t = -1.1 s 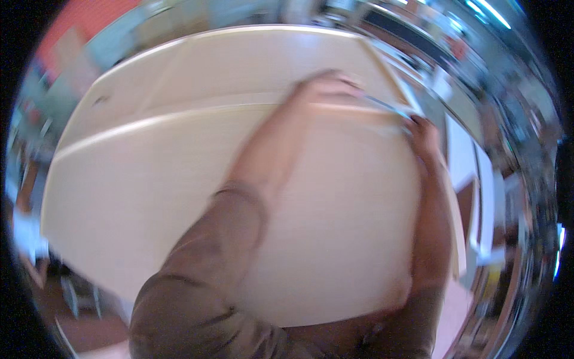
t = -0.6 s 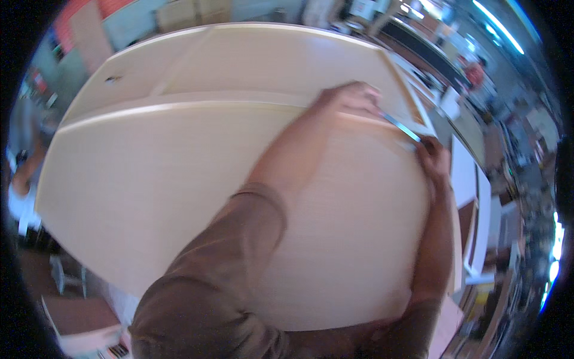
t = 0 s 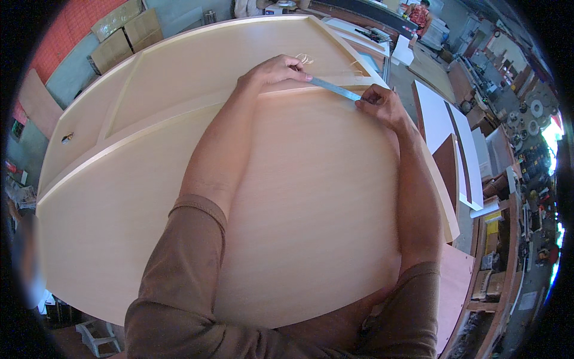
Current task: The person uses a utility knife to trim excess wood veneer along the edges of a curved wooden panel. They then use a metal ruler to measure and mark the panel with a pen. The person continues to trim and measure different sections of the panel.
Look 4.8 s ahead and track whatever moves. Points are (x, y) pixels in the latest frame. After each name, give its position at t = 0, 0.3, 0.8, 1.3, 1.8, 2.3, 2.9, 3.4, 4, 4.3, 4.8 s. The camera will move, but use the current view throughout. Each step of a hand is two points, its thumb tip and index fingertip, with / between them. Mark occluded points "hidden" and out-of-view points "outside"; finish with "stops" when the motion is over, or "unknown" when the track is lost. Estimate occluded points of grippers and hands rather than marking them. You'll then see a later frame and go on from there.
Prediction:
flat metal blade: (335, 89) (336, 86) (336, 87) (336, 83) (338, 84) (345, 82) (351, 84) (346, 85) (333, 81) (329, 76) (335, 78)
left hand: (310, 80)/(301, 78) (311, 78)/(301, 75) (310, 78)/(299, 76) (312, 76)/(301, 72) (314, 75)/(301, 73) (321, 79)/(311, 73) (325, 79)/(315, 75) (318, 79)/(312, 77) (307, 76)/(298, 75) (303, 69)/(294, 67) (308, 77)/(295, 63)
right hand: (359, 103)/(365, 101) (360, 101)/(365, 98) (361, 100)/(366, 98) (361, 94)/(365, 87) (365, 94)/(368, 90) (373, 92)/(376, 89) (380, 94)/(382, 89) (370, 94)/(375, 89) (359, 93)/(361, 95) (348, 85)/(352, 82) (348, 86)/(358, 84)

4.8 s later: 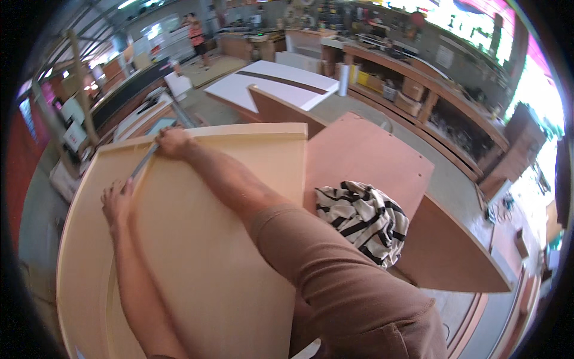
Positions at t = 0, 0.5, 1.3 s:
left hand: (130, 182)/(118, 183) (140, 217)/(115, 214) (177, 259)/(143, 259)
right hand: (156, 153)/(160, 144) (174, 154)/(177, 142) (208, 170)/(206, 144)

